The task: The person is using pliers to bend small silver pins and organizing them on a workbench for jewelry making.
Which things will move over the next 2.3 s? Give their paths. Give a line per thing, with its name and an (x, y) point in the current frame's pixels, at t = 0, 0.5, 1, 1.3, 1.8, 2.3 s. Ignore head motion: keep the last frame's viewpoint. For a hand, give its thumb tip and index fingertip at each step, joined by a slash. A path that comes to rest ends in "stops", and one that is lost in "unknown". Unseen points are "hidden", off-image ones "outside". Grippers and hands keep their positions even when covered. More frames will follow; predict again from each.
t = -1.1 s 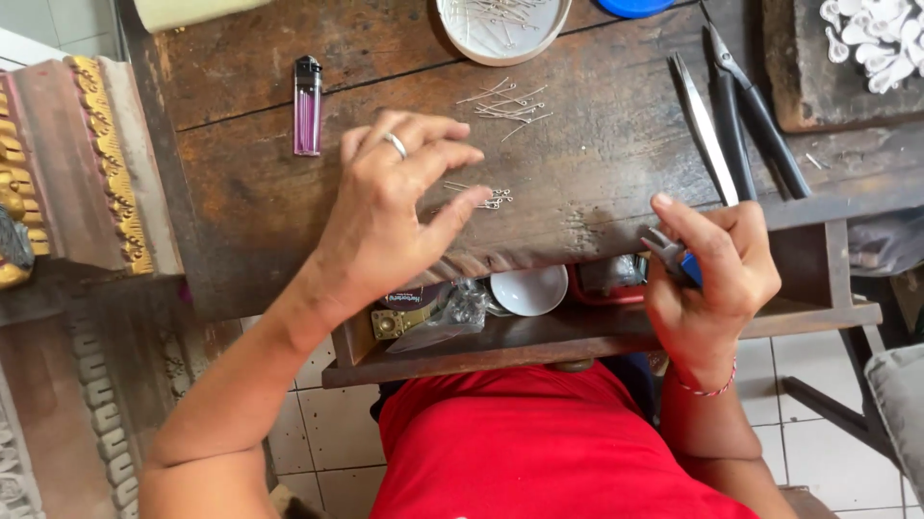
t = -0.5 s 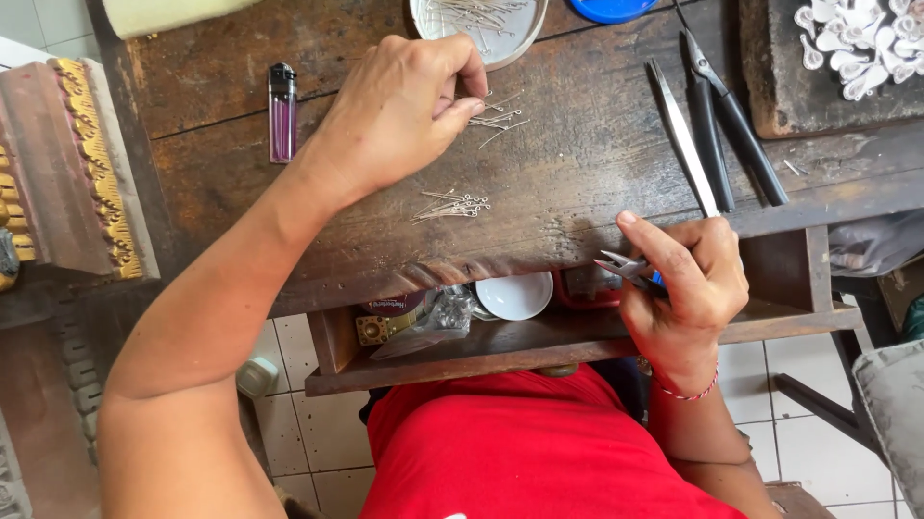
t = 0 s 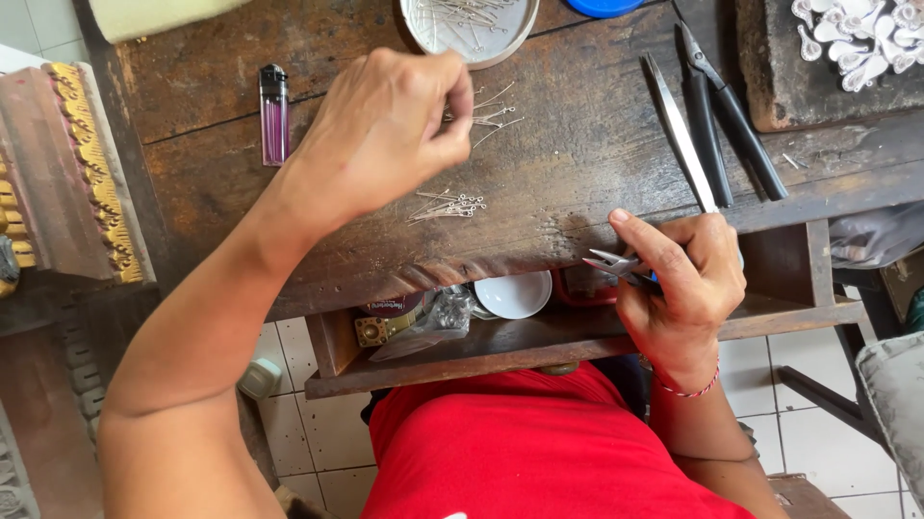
blue-handled pliers: (627, 270) (625, 271) (621, 270) (620, 271) (624, 271) (680, 287)
small silver eye pin: hidden hidden hidden hidden (487, 103) (456, 140)
left hand: (451, 122)/(457, 125) (489, 89)/(481, 86) (480, 62)/(473, 73) (446, 146)/(450, 145) (476, 97)/(475, 106) (437, 111)/(431, 119)
right hand: (652, 270)/(621, 215) (647, 268)/(621, 217) (647, 266)/(621, 218) (647, 268)/(617, 219) (648, 272)/(617, 219) (653, 243)/(644, 228)

